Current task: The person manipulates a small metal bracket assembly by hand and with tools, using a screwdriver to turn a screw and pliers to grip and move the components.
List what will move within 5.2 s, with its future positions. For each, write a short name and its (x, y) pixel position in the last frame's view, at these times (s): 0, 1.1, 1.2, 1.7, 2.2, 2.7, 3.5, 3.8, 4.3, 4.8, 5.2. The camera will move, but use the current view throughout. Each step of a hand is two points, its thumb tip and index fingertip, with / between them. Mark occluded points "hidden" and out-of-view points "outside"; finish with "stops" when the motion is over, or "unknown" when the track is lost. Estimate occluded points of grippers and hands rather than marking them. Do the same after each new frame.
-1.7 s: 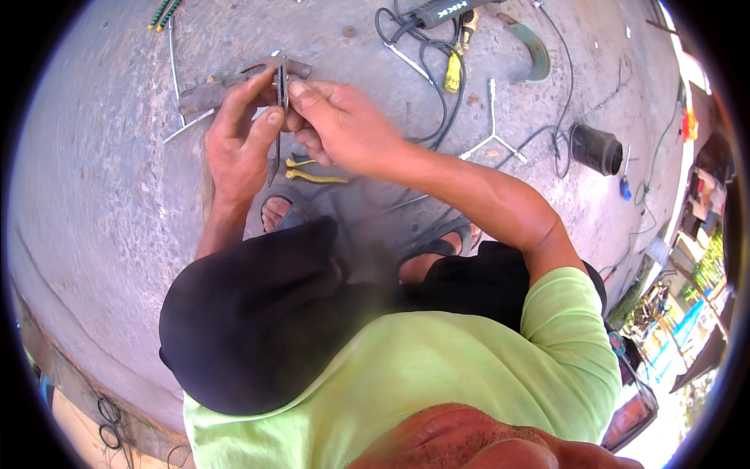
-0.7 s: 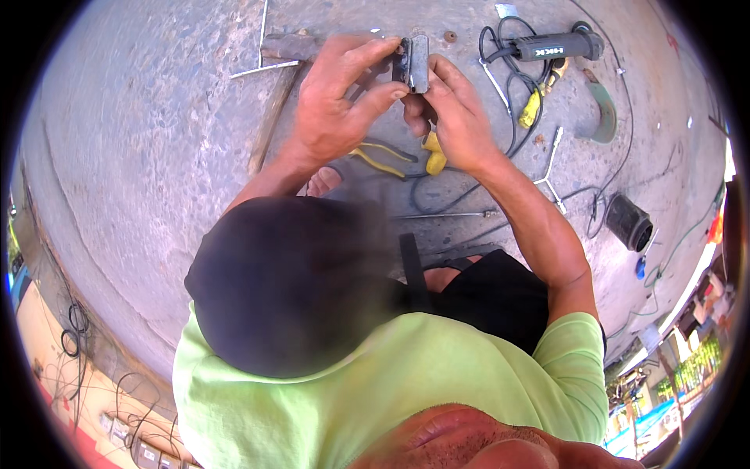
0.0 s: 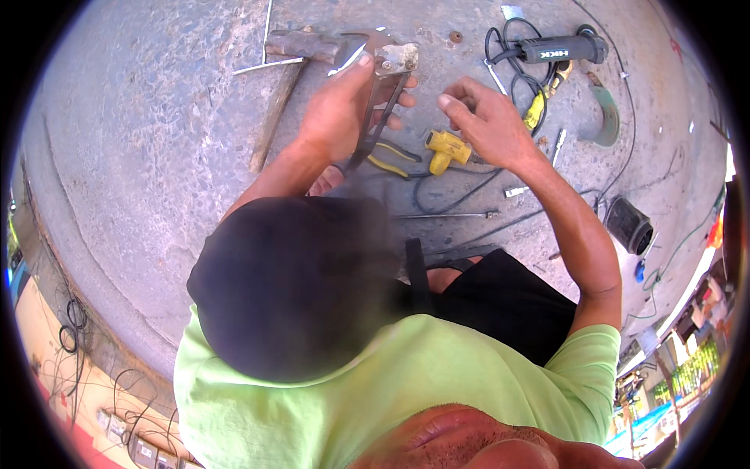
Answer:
metal bracket assembly with black triangular arm: (387, 84) (356, 75) (354, 73) (345, 70) (353, 66) (360, 73) (371, 78) (373, 79) (389, 87) (391, 95) (386, 90)
yellow-handled screwdriver: (539, 101) (543, 97) (544, 96) (547, 121) (469, 116) (460, 117) (459, 116) (458, 128) (467, 143) (472, 152) (471, 139)
left hand: (365, 57)/(404, 62) (329, 44)/(371, 47) (326, 38)/(372, 42) (329, 32)/(367, 36) (340, 26)/(383, 46) (353, 28)/(388, 50) (366, 39)/(391, 55) (368, 43)/(393, 58) (384, 49)/(405, 64) (391, 54)/(407, 71) (382, 47)/(403, 65)
right hand: (447, 96)/(451, 98) (521, 117)/(544, 113) (524, 120)/(545, 116) (540, 134)/(545, 148) (506, 161)/(500, 142) (499, 162)/(499, 132) (495, 153)/(483, 113) (492, 146)/(479, 136) (489, 150)/(480, 165) (497, 157)/(479, 173) (485, 165)/(476, 155)

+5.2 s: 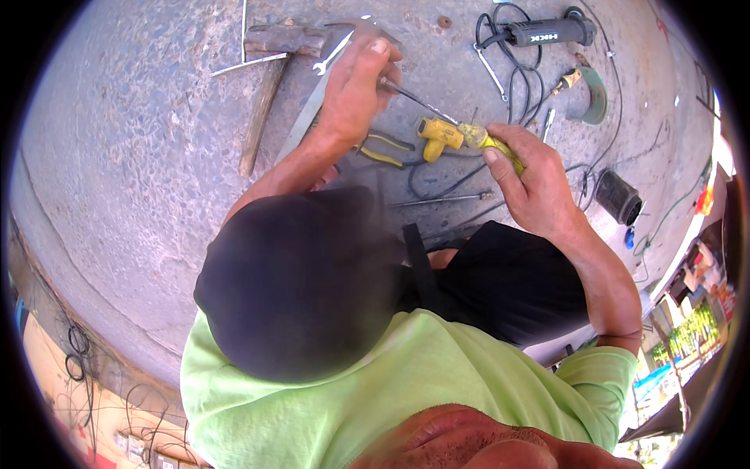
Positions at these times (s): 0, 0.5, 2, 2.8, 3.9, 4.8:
metal bracket assembly with black triangular arm: (381, 84) (375, 85) (411, 66) (405, 59) (379, 59) (375, 66)
yellow-handled screwdriver: (475, 136) (479, 127) (504, 105) (550, 84) (449, 23) (427, 25)
left hand: (376, 41)/(396, 57) (368, 38)/(394, 56) (435, 106)/(408, 40) (435, 83)/(409, 45) (404, 73)/(378, 40) (362, 53)/(372, 37)
right hand: (487, 158)/(476, 147) (486, 152)/(481, 137) (511, 113)/(499, 95) (509, 97)/(505, 93) (412, 46)/(415, 57) (393, 48)/(398, 65)

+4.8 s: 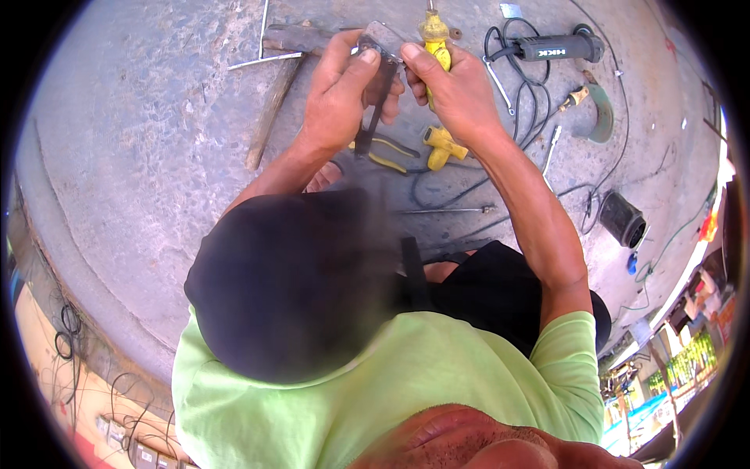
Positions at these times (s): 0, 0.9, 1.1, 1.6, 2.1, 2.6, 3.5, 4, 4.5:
metal bracket assembly with black triangular arm: (383, 68) (299, 56) (304, 55) (314, 55) (349, 60) (337, 46) (379, 61) (375, 52) (407, 77)
yellow-handled screwdriver: (435, 32) (444, 63) (444, 62) (447, 58) (463, 94) (467, 81) (483, 107) (478, 96) (473, 58)
left hand: (371, 53)/(382, 41) (278, 29)/(330, 24) (284, 28)/(335, 27) (297, 26)/(344, 31) (332, 31)/(367, 44) (344, 39)/(354, 18) (402, 96)/(377, 35) (403, 83)/(378, 30) (386, 41)/(425, 79)
right hand: (401, 51)/(406, 69) (490, 96)/(464, 51) (491, 96)/(466, 52) (498, 86)/(467, 53) (483, 106)/(465, 91) (487, 100)/(478, 69) (489, 115)/(485, 103) (477, 113)/(481, 91) (435, 67)/(429, 77)

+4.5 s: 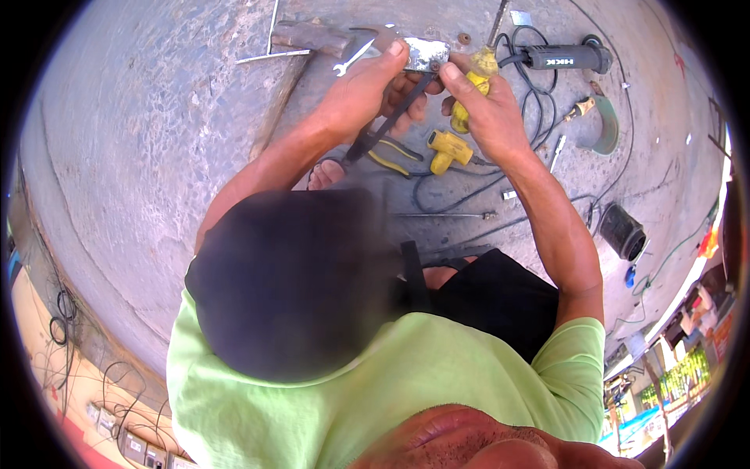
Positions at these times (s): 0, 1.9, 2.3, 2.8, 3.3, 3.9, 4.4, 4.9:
metal bracket assembly with black triangular arm: (416, 80) (434, 104) (440, 109) (437, 108) (441, 102) (463, 93) (454, 90) (457, 90)
yellow-handled screwdriver: (483, 64) (468, 57) (473, 56) (464, 59) (469, 57) (496, 55) (483, 53) (480, 50)
yellow and black pliers: (380, 149) (380, 149) (380, 149) (380, 149) (380, 149) (376, 126) (342, 99) (371, 100)
left hand: (398, 42)/(434, 82) (423, 76)/(414, 63) (429, 81)/(419, 68) (421, 77)/(414, 64) (391, 96)/(388, 77) (364, 138)/(381, 103) (306, 125)/(316, 124) (352, 138)/(350, 129)
right hand: (445, 71)/(438, 81) (432, 61)/(441, 64) (438, 56)/(446, 72) (436, 62)/(438, 74) (440, 60)/(440, 76) (473, 54)/(466, 68) (462, 54)/(456, 68) (457, 55)/(454, 73)

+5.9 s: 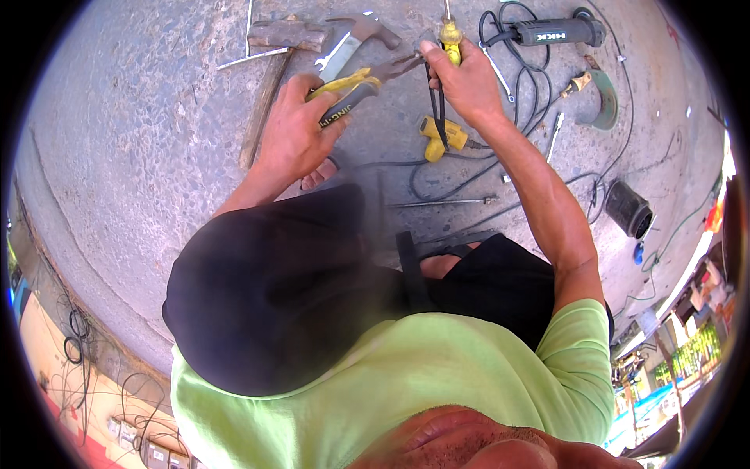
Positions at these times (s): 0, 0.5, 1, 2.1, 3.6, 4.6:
metal bracket assembly with black triangular arm: (435, 84) (417, 73) (401, 84) (441, 111) (459, 114) (437, 102)
yellow-handled screwdriver: (450, 35) (437, 82) (427, 97) (442, 56) (456, 56) (461, 45)
yellow and black pliers: (361, 82) (364, 116) (348, 134) (360, 103) (365, 95) (362, 78)
left hand: (340, 119)/(338, 94) (330, 126)/(334, 154) (309, 143)/(324, 175) (324, 141)/(336, 114) (332, 128)/(350, 106) (343, 108)/(351, 86)
right hand: (423, 46)/(435, 61) (421, 83)/(431, 65) (414, 93)/(416, 67) (423, 76)/(435, 78) (428, 73)/(438, 86) (428, 53)/(441, 70)

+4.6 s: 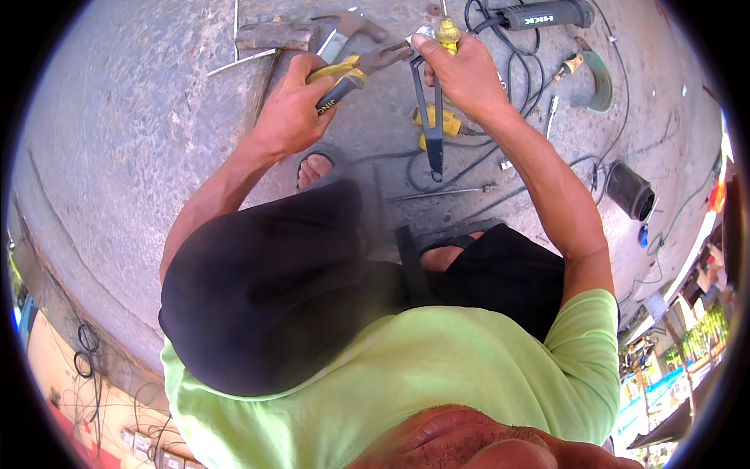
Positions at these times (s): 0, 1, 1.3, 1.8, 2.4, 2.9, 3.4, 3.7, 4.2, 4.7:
metal bracket assembly with black triangular arm: (427, 91) (412, 62) (444, 49) (400, 88) (402, 85) (410, 79) (421, 38) (418, 38) (428, 41) (430, 45)
yellow-handled screwdriver: (446, 33) (419, 41) (460, 27) (413, 52) (419, 50) (424, 49) (446, 22) (466, 34) (461, 65) (472, 63)
yellow and black pliers: (349, 73) (351, 97) (346, 104) (345, 110) (345, 117) stops
left hand: (333, 104)/(339, 82) (349, 135)/(344, 126) (341, 139)/(337, 140) (389, 75)/(382, 56) (375, 57)/(377, 55) (388, 51)/(387, 51) (411, 8)/(406, 10) (411, 7)/(405, 9) (419, 12)/(408, 3) (423, 10)/(412, 1)
right hand: (413, 43)/(428, 60) (394, 81)/(408, 40) (419, 63)/(447, 31) (381, 56)/(384, 71) (395, 76)/(397, 65) (404, 67)/(405, 64) (427, 27)/(431, 31) (451, 34)/(464, 29) (467, 76)/(483, 58) (375, 78)/(381, 66)

